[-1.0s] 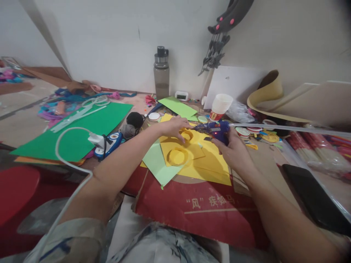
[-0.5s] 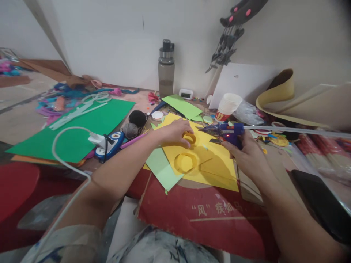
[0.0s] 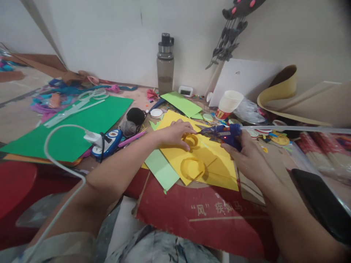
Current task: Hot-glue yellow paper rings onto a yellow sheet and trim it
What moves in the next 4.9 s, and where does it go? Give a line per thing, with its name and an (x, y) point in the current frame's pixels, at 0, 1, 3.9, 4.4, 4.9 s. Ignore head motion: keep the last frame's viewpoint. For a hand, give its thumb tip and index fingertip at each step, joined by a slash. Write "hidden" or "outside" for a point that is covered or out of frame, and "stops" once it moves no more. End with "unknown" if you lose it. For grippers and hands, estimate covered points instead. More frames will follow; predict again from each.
blue hot glue gun: (227, 134) (220, 137) (199, 128) (196, 130) (203, 129)
right hand: (222, 144)/(225, 132) (218, 146)/(221, 143) (204, 134)/(203, 129) (201, 136)/(201, 131) (208, 138)/(209, 132)

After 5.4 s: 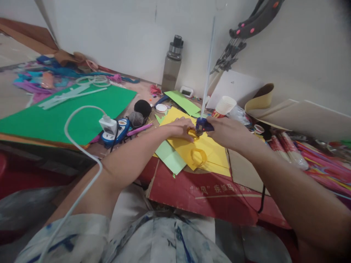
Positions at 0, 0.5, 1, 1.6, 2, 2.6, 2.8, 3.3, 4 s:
blue hot glue gun: (202, 126) (203, 127) (208, 132) (209, 134) (205, 133) (205, 133) (207, 133) (209, 133) (213, 130)
right hand: (209, 131)/(207, 127) (210, 134)/(208, 129) (212, 138)/(212, 137) (213, 141)/(211, 138) (208, 140)/(206, 133) (208, 140)/(205, 133) (210, 140)/(208, 135) (209, 140)/(209, 138) (213, 138)/(214, 135)

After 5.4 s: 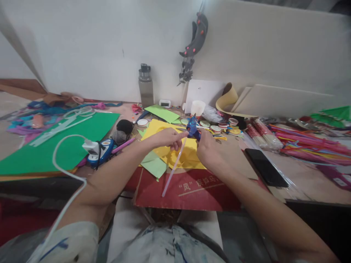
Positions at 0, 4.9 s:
left hand: (191, 133)/(180, 148) (191, 135)/(187, 141)

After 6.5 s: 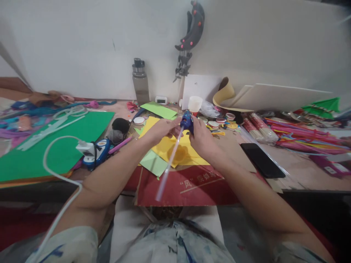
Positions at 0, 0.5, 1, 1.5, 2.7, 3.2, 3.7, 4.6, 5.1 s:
blue hot glue gun: (187, 122) (190, 126) (189, 132) (187, 132) stops
left hand: (182, 116)/(179, 131) (170, 144)/(172, 131) (172, 142)/(178, 133) (173, 142)/(177, 135) (173, 141)/(174, 134) (172, 141)/(171, 132) (171, 142)/(172, 133) (170, 145)/(172, 135) (172, 146)/(172, 134)
right hand: (192, 133)/(189, 117) (188, 134)/(187, 132) (190, 137)/(190, 137) (188, 138)/(188, 137) (183, 136)/(182, 133) (184, 134)/(183, 132) (183, 136)/(183, 138) (183, 137)/(183, 138) (185, 137)/(186, 139)

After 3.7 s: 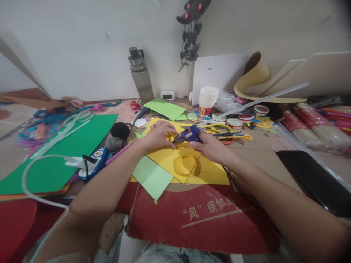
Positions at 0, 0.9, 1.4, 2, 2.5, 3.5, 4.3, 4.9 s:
blue hot glue gun: (190, 134) (190, 135) (193, 135) (190, 137) (190, 138) (196, 138) (197, 135) (194, 138)
large yellow paper ring: (185, 165) (185, 165) (185, 165) (185, 165) (185, 165) (185, 165) (167, 170) (166, 171)
left hand: (176, 148)/(177, 136) (175, 152)/(177, 139) (178, 153)/(178, 137) (178, 153)/(177, 140) (177, 153)/(178, 140) (178, 152)/(177, 140) (171, 149)/(177, 138) (162, 146)/(161, 135)
right hand: (190, 143)/(190, 145) (190, 144)/(191, 144) (193, 144)/(195, 146) (190, 144)/(190, 142) (190, 146)/(190, 145) (196, 146)/(195, 144) (196, 143)/(196, 144) (194, 145)/(195, 144)

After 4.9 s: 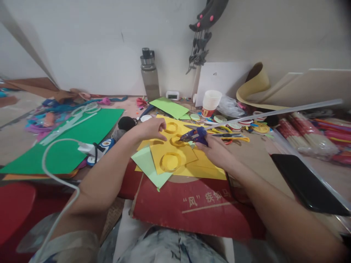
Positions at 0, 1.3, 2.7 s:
large yellow paper ring: (171, 161) (165, 167) (163, 167)
small yellow paper ring: (177, 140) (179, 147) (183, 150)
small yellow paper ring: (172, 127) (176, 132) (183, 135)
left hand: (165, 142)/(165, 131) (171, 150)/(174, 142) (162, 140)/(161, 129)
right hand: (196, 142)/(196, 141) (193, 148)/(192, 146) (200, 148)/(200, 148)

